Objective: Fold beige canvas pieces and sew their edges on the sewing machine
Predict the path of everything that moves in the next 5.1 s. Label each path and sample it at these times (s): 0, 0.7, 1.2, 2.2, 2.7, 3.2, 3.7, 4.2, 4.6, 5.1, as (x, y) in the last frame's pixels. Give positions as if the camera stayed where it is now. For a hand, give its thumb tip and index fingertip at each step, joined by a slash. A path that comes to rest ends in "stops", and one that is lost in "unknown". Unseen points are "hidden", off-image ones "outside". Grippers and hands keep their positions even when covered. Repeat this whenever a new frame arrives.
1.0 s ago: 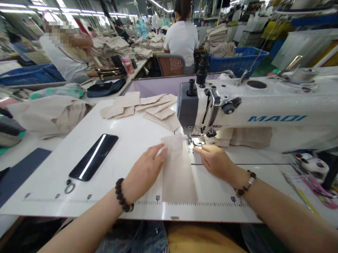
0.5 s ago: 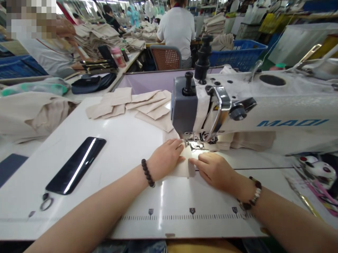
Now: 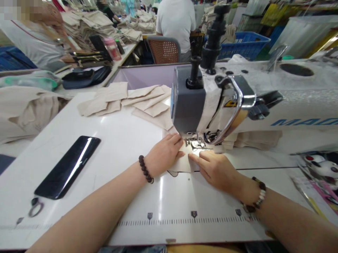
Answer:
folded beige canvas piece: (181, 153) (181, 152) (183, 154) (179, 142) (158, 161) (157, 150) (155, 142) (153, 138) (156, 162) (162, 178)
left hand: (184, 152)/(183, 147) (184, 149)/(182, 145) (185, 160)/(184, 162) (184, 152)/(183, 150) (185, 176)/(187, 178) (182, 162)/(184, 163) (182, 148)/(185, 147) (175, 149)/(175, 147) (165, 185)/(165, 188) (154, 194)/(160, 200)
right hand: (200, 162)/(191, 158) (200, 161)/(189, 152) (199, 164)/(190, 160) (200, 160)/(189, 150) (202, 172)/(199, 176) (201, 164)/(191, 161) (201, 160)/(190, 151) (201, 160)/(189, 152) (200, 162)/(192, 158) (198, 171)/(189, 168)

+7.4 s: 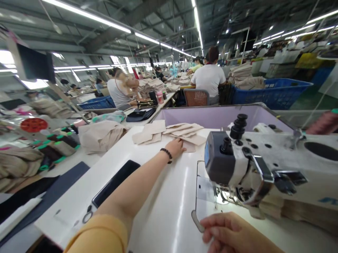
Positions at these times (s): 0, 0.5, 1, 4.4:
pile of sewn beige canvas pieces: (168, 133) (153, 130) hidden hidden
left hand: (186, 148)/(184, 143) (173, 126)/(170, 122) (168, 133)/(167, 130) unknown

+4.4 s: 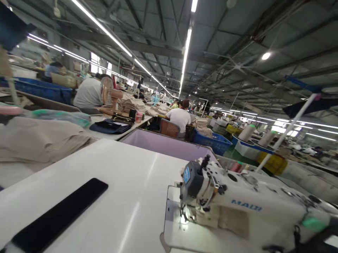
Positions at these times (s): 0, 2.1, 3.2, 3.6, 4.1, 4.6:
folded beige canvas piece: hidden (239, 221) outside outside (163, 252) outside

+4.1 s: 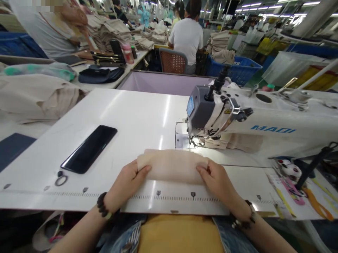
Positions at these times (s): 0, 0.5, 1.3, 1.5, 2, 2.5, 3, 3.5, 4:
folded beige canvas piece: (172, 167) (173, 173) (170, 171) stops
left hand: (150, 165)/(153, 166) (146, 167)/(144, 149) (145, 171)/(147, 164) (143, 172)/(146, 165) (142, 171)/(146, 164) (141, 170)/(144, 165) (143, 170)/(144, 165) (143, 169)/(144, 164) (145, 170)/(147, 160)
right hand: (198, 166)/(196, 164) (201, 174)/(196, 164) (196, 173)/(193, 170) (196, 174)/(192, 170) (193, 172)/(191, 168) (194, 170)/(190, 168) (194, 169)/(190, 165) (194, 170)/(189, 165) (193, 171)/(195, 167)

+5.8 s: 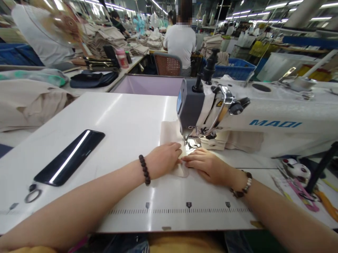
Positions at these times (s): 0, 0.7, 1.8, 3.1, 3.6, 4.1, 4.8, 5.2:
folded beige canvas piece: (173, 144) (178, 139) (178, 141) (178, 142) (176, 140) (174, 130) (172, 127) (157, 155)
left hand: (181, 158)/(179, 157) (183, 154)/(186, 145) (187, 160)/(182, 165) (188, 167)/(187, 167) (186, 165)/(186, 165) unknown
right hand: (196, 167)/(184, 168) (196, 160)/(188, 159) (200, 172)/(193, 172) (195, 177)/(191, 168) (192, 173)/(188, 164) (188, 162)/(186, 150) (188, 162)/(187, 150) (192, 164)/(189, 159)

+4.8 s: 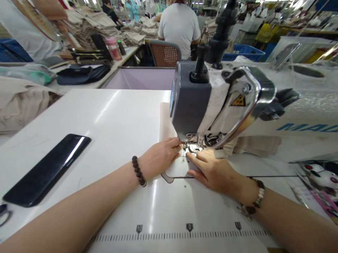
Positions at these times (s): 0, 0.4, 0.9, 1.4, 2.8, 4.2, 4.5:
folded beige canvas piece: (169, 129) (150, 164) (151, 167) (152, 151) hidden (173, 144) (174, 147)
left hand: (182, 153)/(183, 152) (184, 186)/(183, 178) (188, 185)/(190, 185) (181, 166)/(187, 163) unknown
right hand: (188, 172)/(187, 155) (194, 177)/(190, 167) (195, 191)/(195, 183) (191, 171)/(189, 162) (191, 168)/(190, 158) (192, 169)/(189, 164) (192, 179)/(191, 175)

